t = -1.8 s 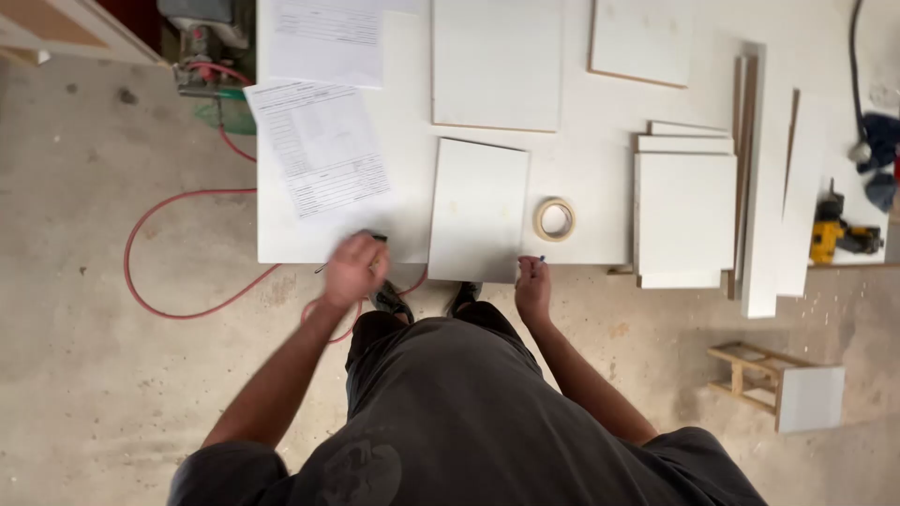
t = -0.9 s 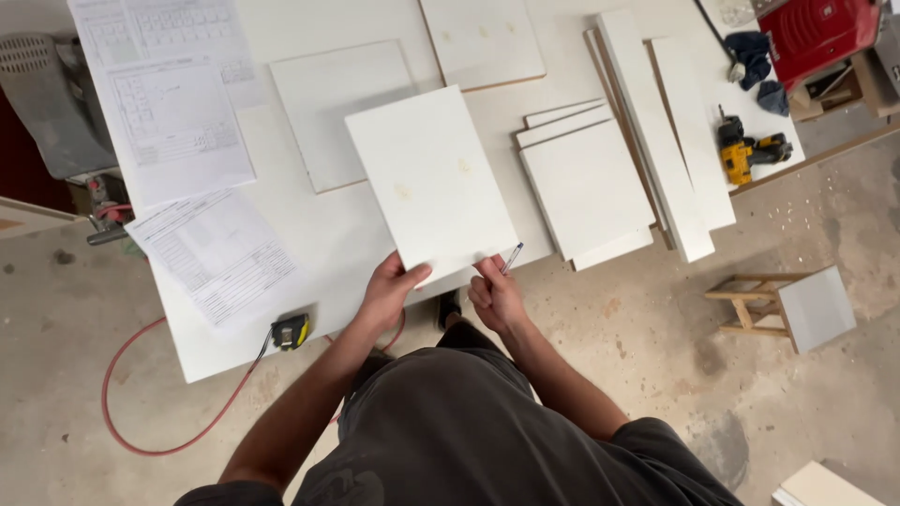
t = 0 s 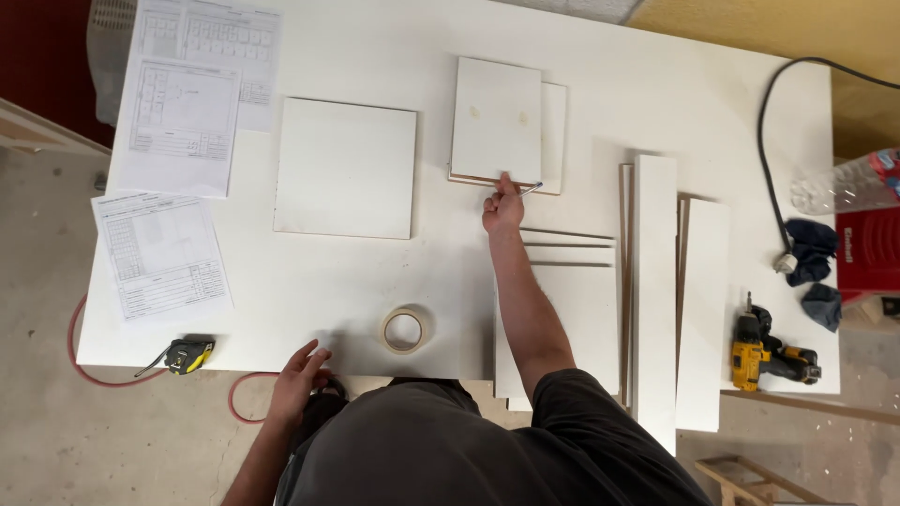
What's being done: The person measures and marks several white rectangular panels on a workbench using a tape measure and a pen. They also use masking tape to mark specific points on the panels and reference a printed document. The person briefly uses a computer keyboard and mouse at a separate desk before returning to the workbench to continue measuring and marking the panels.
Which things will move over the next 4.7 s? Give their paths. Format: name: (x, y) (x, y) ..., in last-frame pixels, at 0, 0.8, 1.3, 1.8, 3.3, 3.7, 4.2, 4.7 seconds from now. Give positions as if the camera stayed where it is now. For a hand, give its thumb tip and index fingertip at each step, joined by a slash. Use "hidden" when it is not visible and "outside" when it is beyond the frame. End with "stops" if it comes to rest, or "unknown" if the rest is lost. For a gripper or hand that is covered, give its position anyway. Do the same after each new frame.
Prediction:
white rectangular panel with tape marks: (498, 119) (475, 176) stops
white square panel: (346, 169) (346, 169) (345, 169) (331, 206) (332, 297) stops
yellow and black tape measure: (188, 354) (188, 354) (188, 354) (188, 354) (188, 354) (202, 349) (287, 422) (322, 426)
blue ballpoint pen: (527, 190) (436, 324) (422, 233) (425, 264) (459, 272) (479, 276) stops
left hand: (322, 351)/(319, 341) (319, 346)/(321, 335) (279, 232)/(268, 218) (256, 257)/(250, 242) (298, 386)/(286, 394) (211, 365)/(198, 342) (278, 406)/(286, 400) (276, 420)/(280, 410)
right hand: (505, 174)/(506, 181) (411, 336)/(432, 333) (394, 241)/(416, 233) (385, 271)/(398, 261) (449, 297)/(448, 294) (358, 409)/(369, 409) (267, 430)/(257, 404) (307, 438)/(293, 418)

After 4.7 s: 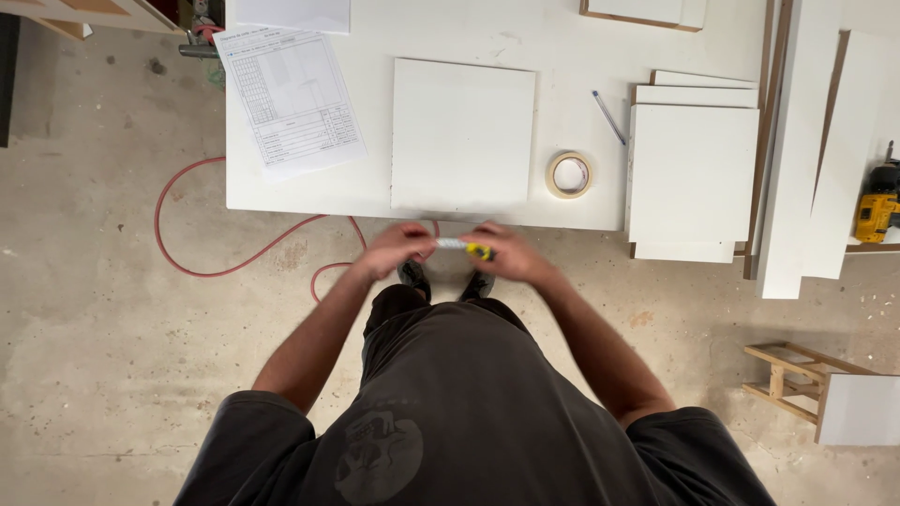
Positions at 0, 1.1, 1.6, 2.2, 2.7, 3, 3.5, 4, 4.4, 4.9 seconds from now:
white square panel: (463, 135) (463, 135) (463, 135) (463, 135) (463, 135) (463, 135) (463, 135) (456, 140) (444, 131) (445, 153)
yellow and black tape measure: (480, 250) (543, 215) (525, 237) (503, 248) (504, 249) (518, 238) (508, 240) (457, 82) (482, 81) (502, 168)
left hand: (439, 243)/(435, 240) (394, 201)/(389, 197) (424, 211)/(423, 200) (462, 216)/(459, 204) (463, 217)/(459, 205) (454, 209)/(449, 197) (449, 222)/(449, 228) (433, 212)/(435, 214) (403, 179)/(382, 176) (397, 133)/(379, 113)
right hand: (468, 261)/(457, 240) (539, 220)/(532, 203) (520, 229)/(524, 221) (504, 230)/(507, 228) (505, 235)/(507, 232) (517, 226)/(519, 221) (496, 232)/(501, 222) (453, 101)/(452, 82) (479, 98)/(482, 84) (491, 164)/(503, 158)

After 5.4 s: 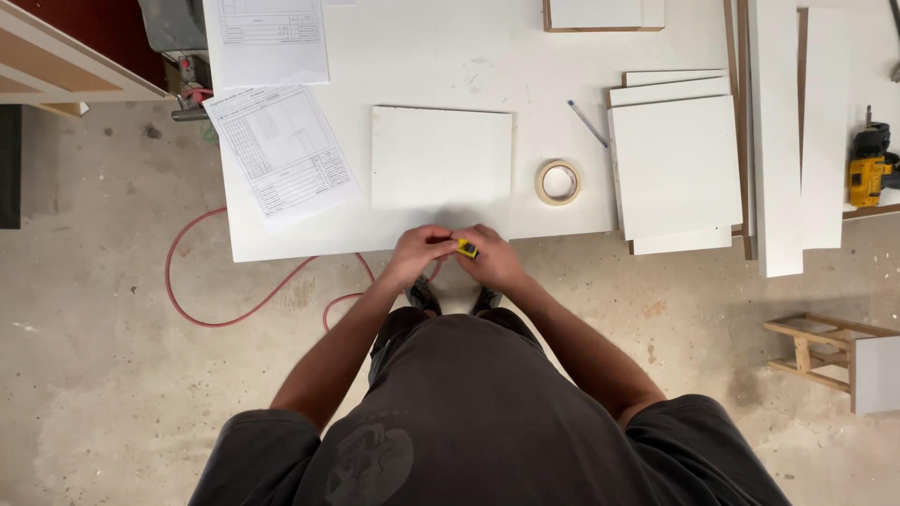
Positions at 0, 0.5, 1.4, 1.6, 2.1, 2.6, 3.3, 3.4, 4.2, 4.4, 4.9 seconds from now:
yellow and black tape measure: (465, 247) (529, 242) (527, 250) (517, 235) (559, 129) (565, 136) stops
blue ballpoint pen: (588, 124) (588, 124) (588, 124) (588, 124) (588, 124) (581, 114) (543, 218) (513, 244) (346, 205) (342, 199) (348, 195)
left hand: (459, 243)/(451, 233) (369, 230)/(364, 223) (411, 237)/(407, 228) (488, 241)/(482, 230) (453, 283)/(446, 278) (462, 290)/(457, 286) (408, 289)/(400, 283) (381, 270)/(377, 262) (343, 222)/(330, 202) stops
right hand: (459, 252)/(449, 235) (523, 248)/(515, 232) (516, 259)/(511, 235) (505, 246)/(506, 219) (549, 135)/(560, 119) (596, 129)/(599, 125) (518, 211)/(510, 207) (485, 234)/(477, 231) (342, 215)/(334, 207) (338, 211)/(331, 198) (344, 210)/(335, 193)

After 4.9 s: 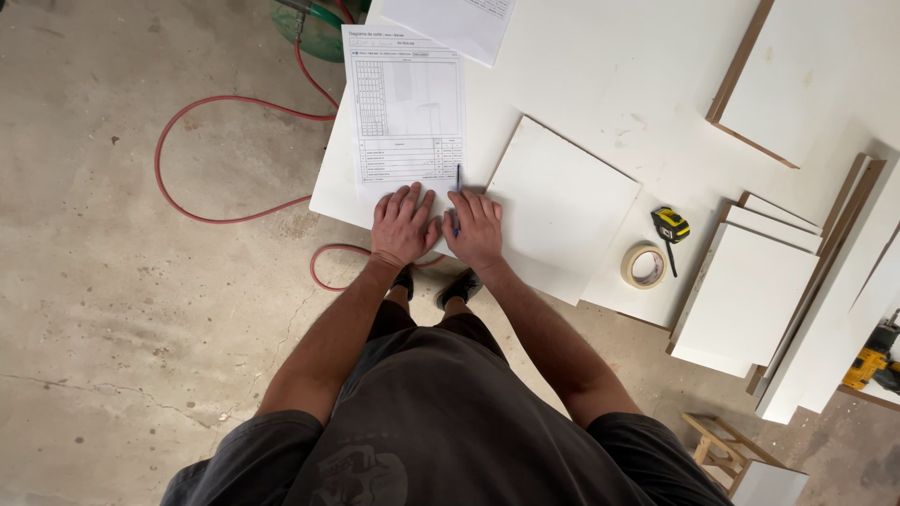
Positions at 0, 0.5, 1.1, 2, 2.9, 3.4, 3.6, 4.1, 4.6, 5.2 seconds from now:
white square panel: (553, 208) (553, 208) (553, 208) (561, 156) (561, 148) stops
yellow and black tape measure: (669, 224) (669, 224) (669, 224) (669, 224) (582, 221) (641, 213) (640, 215) (626, 229) (365, 292) (89, 277)
blue ballpoint pen: (457, 197) (498, 215) (605, 268) stops
left hand: (436, 218)/(434, 192) (439, 219)/(439, 194) (491, 283)/(479, 269) (535, 229)/(518, 174) (511, 205)/(500, 200) (495, 191)/(483, 189) (495, 192)/(486, 190) (495, 206)/(486, 202) (351, 291)/(350, 283) (50, 251)/(109, 243)
right hand: (447, 211)/(449, 192) (491, 214)/(493, 209) (622, 229)/(633, 218) (626, 213)/(637, 199) (588, 235)/(579, 207) (636, 224)/(626, 201) (633, 225)/(626, 203) (622, 239)/(614, 216) (364, 315)/(350, 283) (44, 226)/(40, 222)

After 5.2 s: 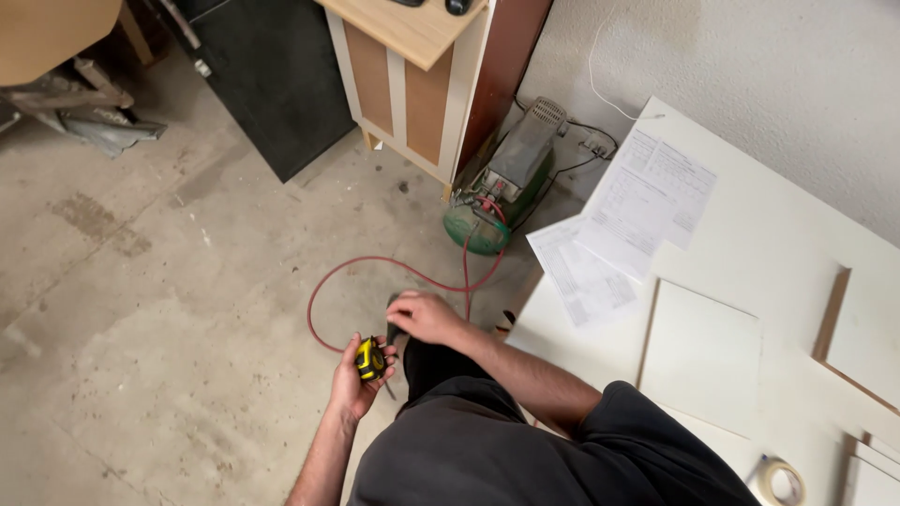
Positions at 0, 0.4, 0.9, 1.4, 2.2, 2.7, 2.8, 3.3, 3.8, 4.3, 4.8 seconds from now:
yellow and black tape measure: (370, 360) (319, 198) (309, 7) outside outside outside outside (342, 10) (373, 134) (321, 18) (327, 6)
left hand: (357, 335)/(384, 340) (319, 179)/(331, 189) outside outside outside outside outside outside (382, 117)/(392, 122) (327, 6)/(333, 7) outside
right hand: (389, 316)/(387, 314) (377, 94)/(383, 85) (376, 2)/outside outside outside outside outside outside (357, 100)/(368, 92) outside outside

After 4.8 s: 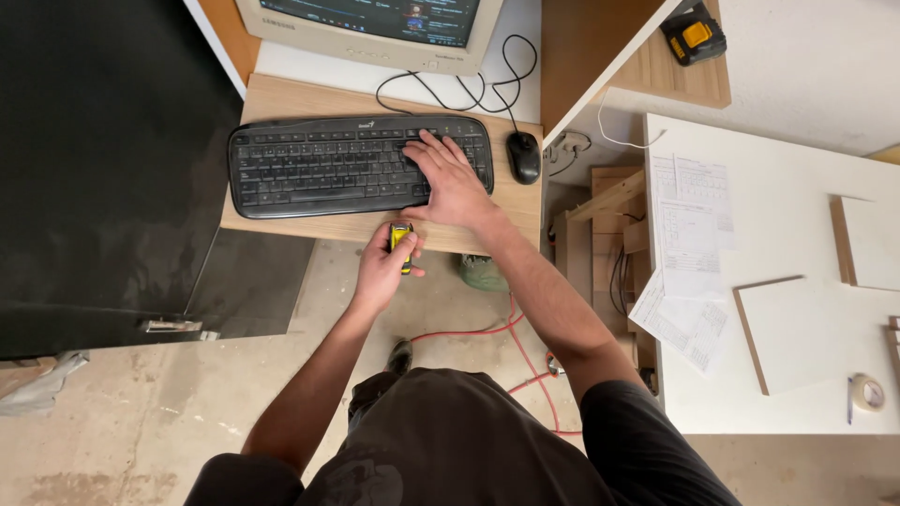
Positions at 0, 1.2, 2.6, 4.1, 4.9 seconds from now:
yellow and black tape measure: (401, 245) (412, 226) (564, 353) (867, 364) (848, 352)
left hand: (413, 235)/(411, 228) (425, 225)/(422, 216) (549, 336)/(550, 327) (768, 367)/(756, 368) (761, 371)/(749, 370)
right hand: (401, 220)/(404, 151) (442, 210)/(464, 157) (557, 363)/(584, 333) (854, 370)/(846, 357) (843, 358)/(832, 347)

